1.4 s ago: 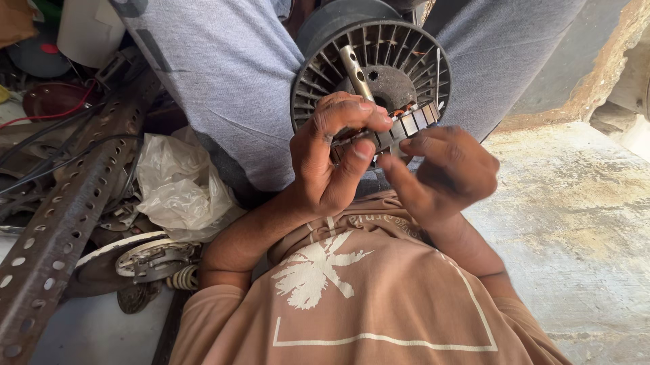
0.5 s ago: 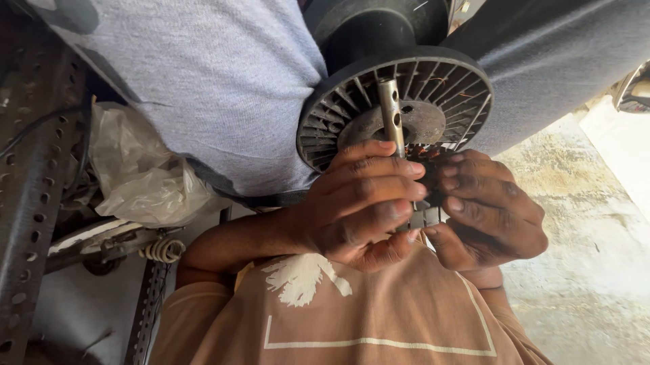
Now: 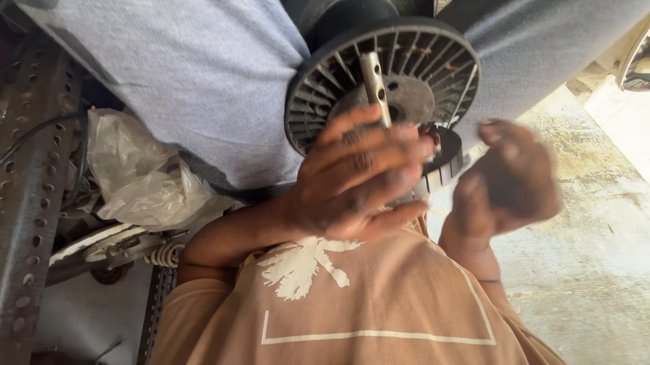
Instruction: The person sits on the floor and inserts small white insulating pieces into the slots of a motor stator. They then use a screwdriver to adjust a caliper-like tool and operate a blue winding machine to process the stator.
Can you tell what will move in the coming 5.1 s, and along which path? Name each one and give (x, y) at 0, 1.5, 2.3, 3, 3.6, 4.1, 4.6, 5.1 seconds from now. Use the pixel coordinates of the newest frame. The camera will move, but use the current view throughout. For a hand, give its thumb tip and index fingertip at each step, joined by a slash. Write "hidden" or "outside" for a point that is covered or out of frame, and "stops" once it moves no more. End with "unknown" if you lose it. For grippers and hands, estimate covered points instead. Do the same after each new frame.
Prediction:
motor stator with copper windings and shaft: (404, 162) (450, 313) (450, 313) (450, 313) (450, 313) (450, 313) (450, 313) (437, 276)
small white insulating piece: hidden (447, 148) (400, 238) (395, 243) (395, 237) (385, 261) (398, 268) (420, 204)
left hand: (430, 209)/(424, 158) (373, 203)/(370, 196) (395, 251)/(393, 246) (393, 259)/(396, 246) (392, 237)/(378, 238) (386, 252)/(379, 267) (394, 264)/(378, 273) (409, 257)/(421, 202)
right hand: (468, 177)/(502, 151) (443, 150)/(449, 145) (402, 234)/(406, 226) (401, 242)/(404, 235) (408, 237)/(412, 246) (400, 258)/(399, 265) (395, 283)/(406, 291) (415, 202)/(434, 211)

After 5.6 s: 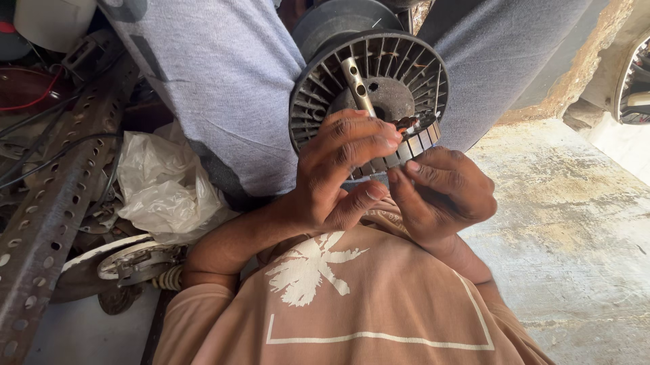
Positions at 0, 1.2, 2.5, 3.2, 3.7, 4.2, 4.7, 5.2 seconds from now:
motor stator with copper windings and shaft: (383, 145) (366, 131) (418, 202) (418, 202) (418, 202) (418, 202) (418, 202) (393, 192)
small white insulating piece: hidden hidden (386, 204) (391, 204) (385, 208) (384, 219) (389, 220) (415, 167)
left hand: (386, 193)/(390, 146) (392, 185)/(369, 136) (386, 210)/(380, 204) (387, 216)/(383, 210) (383, 218)/(365, 222) (385, 224)/(378, 231) (386, 221)/(373, 231) (389, 186)/(403, 156)
right hand: (394, 166)/(410, 167) (430, 171)/(450, 154) (400, 210)/(402, 198) (399, 203)/(411, 198) (398, 205)/(398, 206) (395, 211)/(399, 214) (387, 232)/(401, 227) (408, 166)/(426, 170)

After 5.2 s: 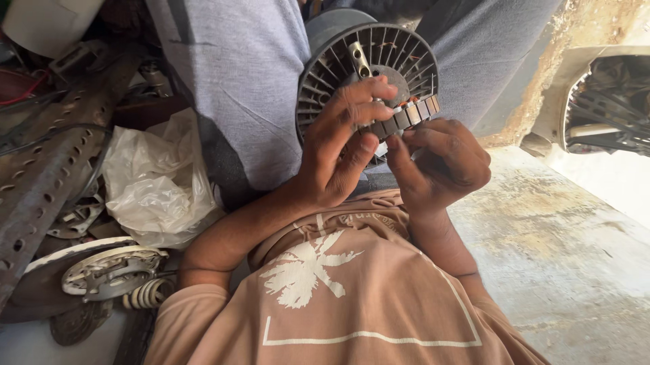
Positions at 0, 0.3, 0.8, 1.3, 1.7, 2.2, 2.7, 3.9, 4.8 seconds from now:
motor stator with copper windings and shaft: (386, 116) (378, 111) (360, 113) (358, 113) (366, 120) (404, 137) (404, 137) (404, 137) (389, 111)
small white insulating piece: hidden hidden hidden hidden hidden (384, 163) (383, 186) (384, 185) (398, 143)
left hand: (378, 136)/(389, 112) (396, 152)/(384, 95) (396, 164)/(362, 108) (396, 165)/(364, 103) (379, 152)/(331, 102) (376, 174)/(371, 160) (378, 196)/(375, 190) (372, 177)/(364, 180) (392, 152)/(383, 105)
right hand: (392, 134)/(409, 137) (393, 138)/(403, 128) (390, 140)/(415, 117) (418, 138)/(431, 127) (398, 146)/(402, 142) (400, 168)/(400, 156) (382, 184)/(391, 180) (379, 188)/(398, 179) (394, 143)/(407, 133)

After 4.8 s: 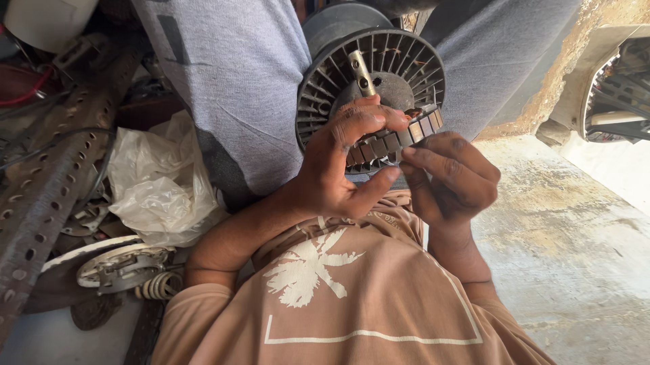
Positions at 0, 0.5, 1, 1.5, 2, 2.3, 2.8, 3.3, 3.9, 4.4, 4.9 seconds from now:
motor stator with copper windings and shaft: (388, 134) (383, 139) (382, 140) (394, 144) (394, 144) (394, 144) (394, 144) (394, 144) (394, 144) (382, 136) (373, 143)
small white insulating piece: hidden hidden hidden (401, 165) (379, 189) (384, 196) (377, 200) (381, 202) (401, 172) (393, 161) hidden
left hand: (394, 168)/(383, 121) (399, 176)/(379, 134) (401, 160)/(379, 128) (349, 190)/(348, 181) (384, 197)/(374, 189) (387, 211)/(377, 203) (382, 210)/(369, 207) (378, 209)/(374, 215) (365, 198)/(363, 199) (368, 159)/(385, 137) (392, 185)/(366, 157)
right hand: (396, 155)/(410, 146) (406, 160)/(432, 150) (400, 161)/(409, 146) (405, 167)/(414, 172) (386, 194)/(386, 179) (385, 193)/(391, 188) (387, 191)/(392, 198) (394, 206)/(391, 207) (399, 173)/(419, 169) (387, 158)/(404, 161) (396, 168)/(395, 163)

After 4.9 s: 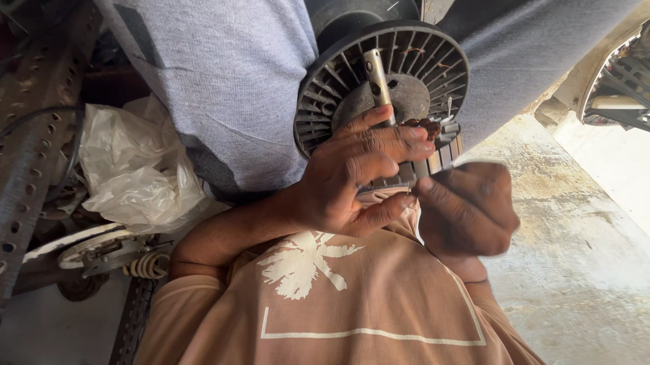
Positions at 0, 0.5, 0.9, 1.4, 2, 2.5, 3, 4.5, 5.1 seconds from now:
motor stator with copper windings and shaft: (401, 154) (395, 169) (395, 157) (404, 153) (429, 108) (429, 108) (429, 108) (427, 115) (420, 126)
small white insulating piece: hidden hidden hidden hidden (396, 193) (398, 204) (403, 215) (433, 141) hidden
left hand: (416, 203)/(393, 173) (411, 213)/(384, 182) (415, 196)/(405, 151) (396, 175)/(360, 148) (393, 209)/(394, 199) (394, 211)/(391, 213) (400, 221)/(393, 221) (436, 153)/(443, 109) (426, 170)/(418, 122)
right hand: (420, 178)/(424, 178) (410, 204)/(442, 184) (442, 170)/(457, 155) (402, 159)/(409, 155) (396, 189)/(407, 186) (399, 193)/(412, 201) (405, 215)/(417, 219) (428, 141)/(449, 134) (427, 152)/(448, 128)

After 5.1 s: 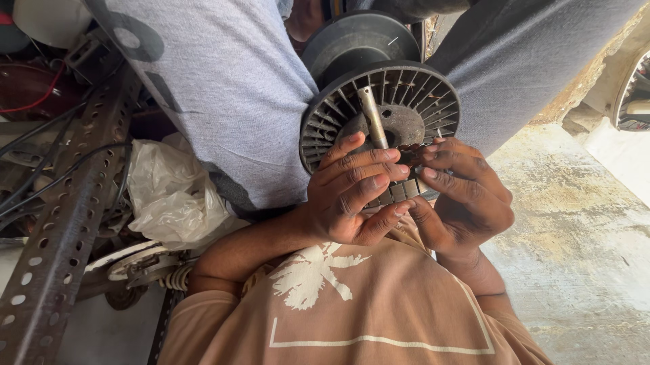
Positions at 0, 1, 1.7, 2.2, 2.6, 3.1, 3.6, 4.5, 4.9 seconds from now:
motor stator with copper windings and shaft: (396, 172) (391, 175) (389, 160) (403, 221) (457, 138) hidden hidden hidden hidden
blue-handled screwdriver: (440, 134) hidden (448, 156) (421, 150) (406, 109) (410, 129) (404, 132) hidden hidden
left hand: (408, 209)/(385, 176) (389, 222)/(351, 160) (370, 227)/(323, 71) (427, 224)/(417, 333) (478, 171)/(524, 194) unknown
right hand: (405, 195)/(423, 173) (414, 202)/(432, 167) (445, 175)/(452, 163) (445, 176)/(458, 164) (438, 146)/(438, 139) (461, 127)/(463, 118) (449, 125)/(458, 107) unknown

